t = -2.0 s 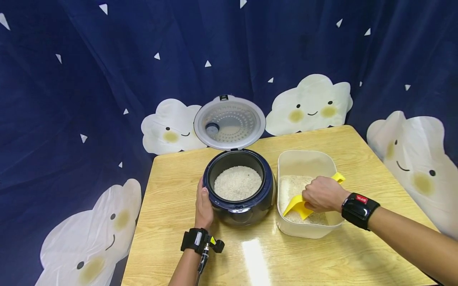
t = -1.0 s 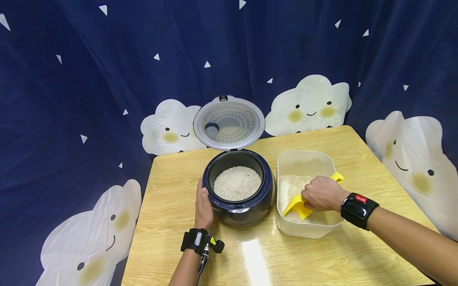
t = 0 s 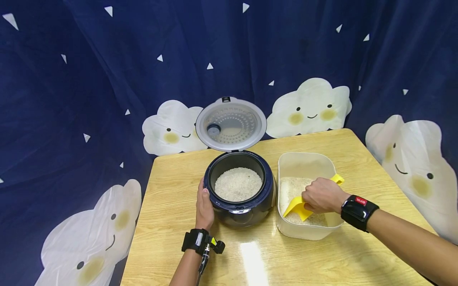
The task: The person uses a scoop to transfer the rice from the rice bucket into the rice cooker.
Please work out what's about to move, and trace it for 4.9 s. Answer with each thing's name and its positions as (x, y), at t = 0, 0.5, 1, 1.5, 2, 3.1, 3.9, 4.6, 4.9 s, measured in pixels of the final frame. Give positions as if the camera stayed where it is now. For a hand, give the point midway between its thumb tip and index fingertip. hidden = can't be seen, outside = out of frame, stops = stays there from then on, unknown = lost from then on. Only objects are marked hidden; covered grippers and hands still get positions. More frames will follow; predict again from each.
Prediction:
yellow plastic scoop: (300, 207) (300, 207) (301, 208) (303, 210) (305, 212) (311, 203) (320, 190) (317, 186) (310, 181)
right hand: (312, 203) (311, 203) (312, 205) (313, 206) (313, 207) (319, 194) (334, 187) (334, 190) (328, 189)

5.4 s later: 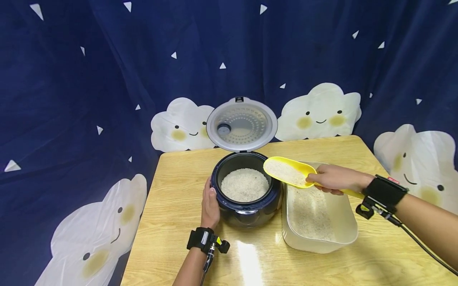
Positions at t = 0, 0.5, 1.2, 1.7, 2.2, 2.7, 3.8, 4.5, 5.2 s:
yellow plastic scoop: (301, 175) (278, 170) (260, 167) (258, 160) (257, 152) (258, 152) (283, 151) (328, 142) (365, 168)
right hand: (317, 186) (294, 182) (274, 174) (272, 167) (271, 158) (272, 156) (291, 159) (335, 155) (375, 181)

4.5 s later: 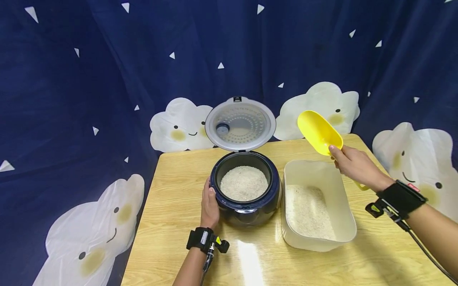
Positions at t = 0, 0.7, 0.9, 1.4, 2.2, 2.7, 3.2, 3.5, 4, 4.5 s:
yellow plastic scoop: (326, 141) (363, 166) (359, 180) (355, 198) (353, 204) (352, 208) stops
right hand: (333, 154) (373, 179) (371, 193) (362, 209) (357, 216) (354, 214) stops

